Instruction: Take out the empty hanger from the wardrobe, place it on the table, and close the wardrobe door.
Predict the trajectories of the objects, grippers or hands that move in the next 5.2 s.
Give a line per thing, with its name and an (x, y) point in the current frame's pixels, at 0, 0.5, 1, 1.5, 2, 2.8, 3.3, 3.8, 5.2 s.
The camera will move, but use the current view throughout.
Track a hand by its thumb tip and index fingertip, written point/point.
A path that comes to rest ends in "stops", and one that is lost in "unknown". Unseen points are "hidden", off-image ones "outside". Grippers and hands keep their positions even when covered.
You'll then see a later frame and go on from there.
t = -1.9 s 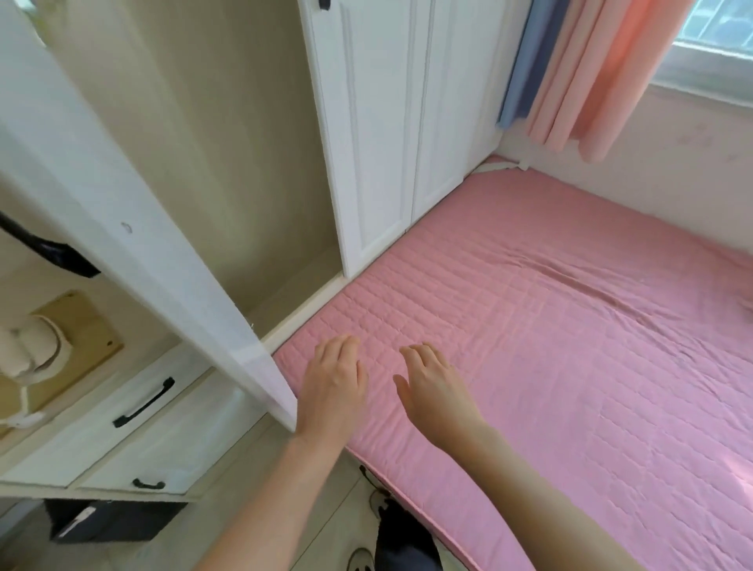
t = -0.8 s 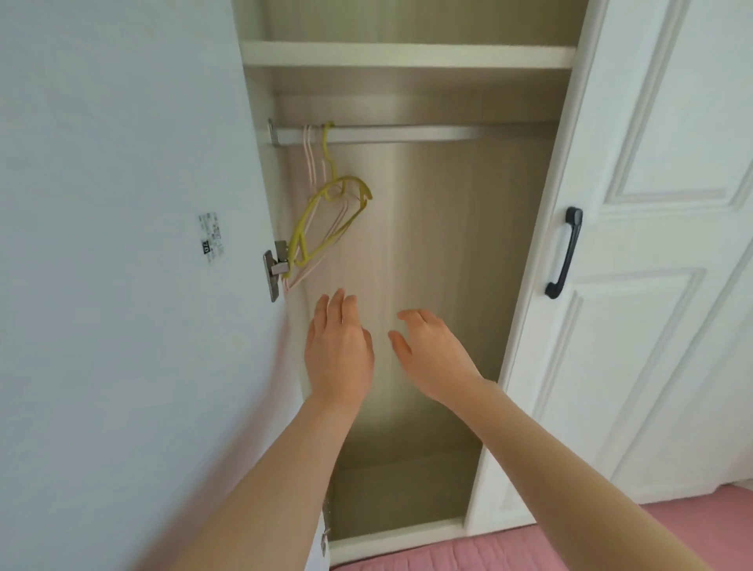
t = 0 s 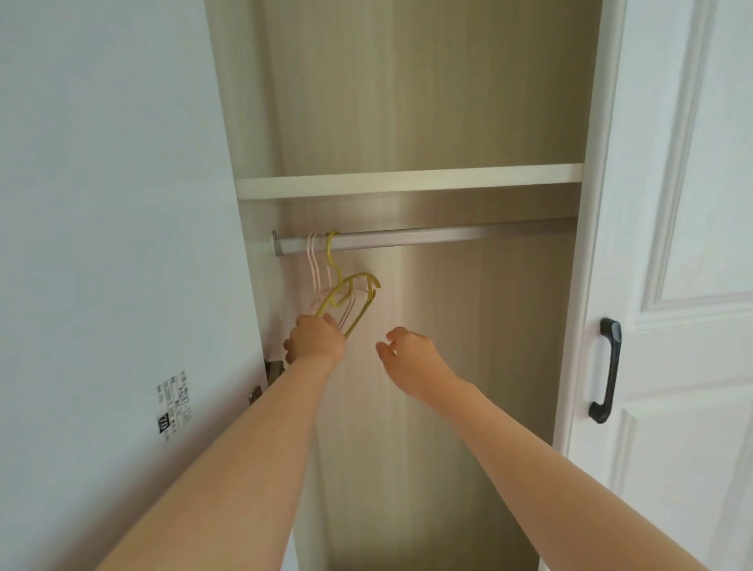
bunch of pink and yellow hangers: (348, 301) (346, 328) (351, 325) (353, 306) (390, 383) outside hidden hidden hidden
left hand: (321, 315)/(307, 328) (349, 338)/(346, 337) (340, 339)/(346, 336) (343, 319)/(348, 311) (377, 439)/(383, 423) unknown
right hand: (381, 342)/(391, 343) (350, 323)/(356, 339) (369, 327)/(366, 333) (388, 306)/(378, 309) (432, 395)/(422, 402) unknown

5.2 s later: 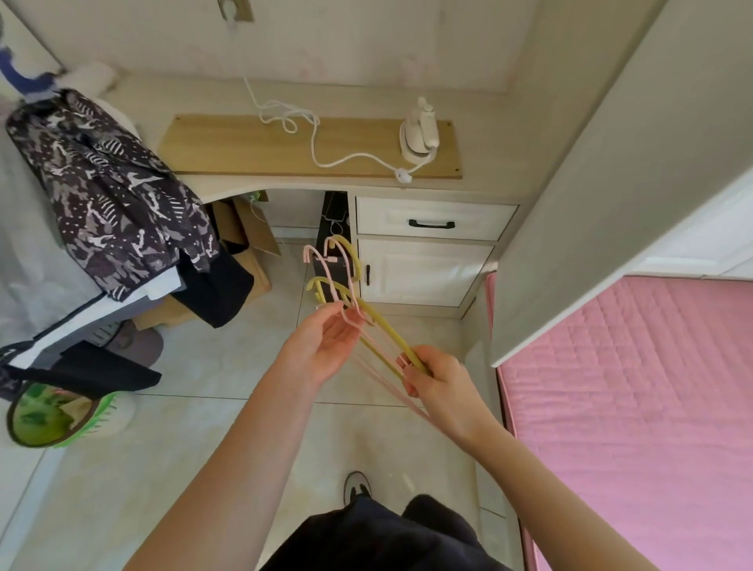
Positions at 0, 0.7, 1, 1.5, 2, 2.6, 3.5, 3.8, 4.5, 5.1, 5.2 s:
bunch of pink and yellow hangers: (371, 336) (405, 276) (449, 255) (502, 209) (483, 166) (491, 128) (509, 127) (505, 147) (501, 153) (502, 148) (503, 146)
left hand: (349, 304)/(354, 302) (401, 242)/(400, 234) (448, 219)/(450, 212) (509, 163)/(515, 165) (494, 116)/(485, 106) (513, 44)/(517, 50) (475, 86)/(481, 90) (464, 101)/(473, 82) (462, 155)/(471, 133) (461, 153)/(472, 131) (463, 149)/(475, 129)
right hand: (410, 367)/(409, 381) (414, 250)/(408, 266) (459, 221)/(453, 236) (508, 171)/(498, 176) (489, 132)/(478, 137) (491, 113)/(483, 115) (503, 133)/(500, 127) (499, 142)/(495, 149) (489, 158)/(487, 160) (490, 160)/(497, 155) (492, 160)/(500, 155)

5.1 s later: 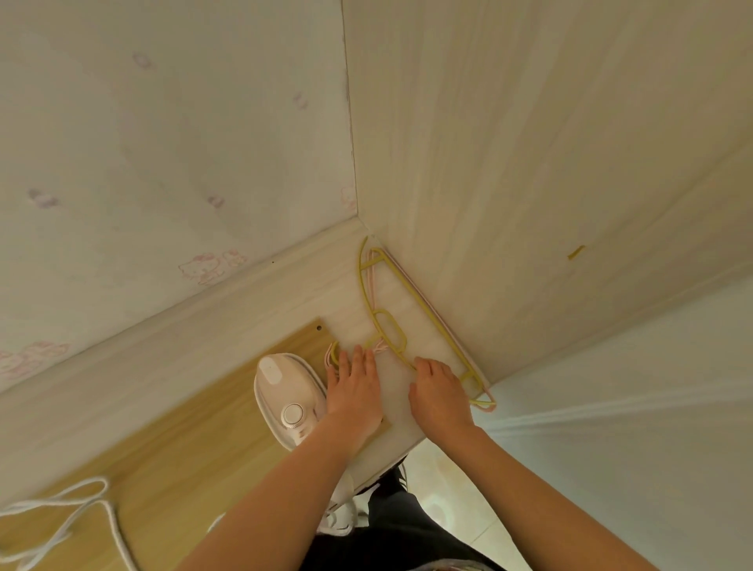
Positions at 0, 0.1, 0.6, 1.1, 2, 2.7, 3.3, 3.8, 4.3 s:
bunch of pink and yellow hangers: (407, 318) (409, 320) (412, 342) stops
white wardrobe door with black handle: (665, 418) (665, 418) (665, 418) (665, 418) (665, 418) outside outside outside outside
left hand: (372, 393)/(365, 343) (373, 389)/(368, 341) (411, 435)/(422, 392) outside/(493, 546) outside unknown
right hand: (417, 383)/(417, 358) (422, 388)/(424, 362) (456, 464)/(468, 427) outside outside unknown

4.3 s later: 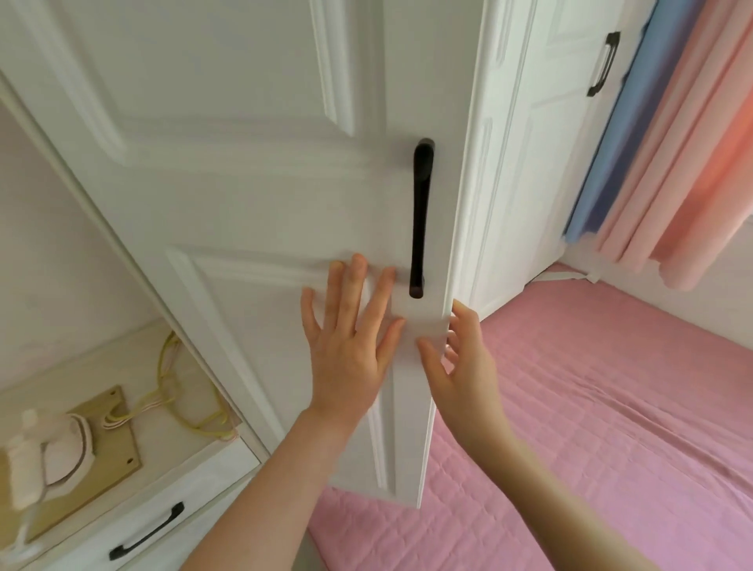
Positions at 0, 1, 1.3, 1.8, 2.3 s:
white wardrobe door with black handle: (288, 212) (254, 175) (250, 174) (242, 173) (241, 170)
left hand: (395, 311)/(383, 267) (289, 272)/(285, 225) (288, 261)/(280, 220) (284, 250)/(283, 217) (279, 250)/(282, 214)
right hand: (421, 340)/(434, 303) (338, 271)/(347, 214) (319, 265)/(340, 210) (310, 257)/(331, 203) (307, 257)/(329, 201)

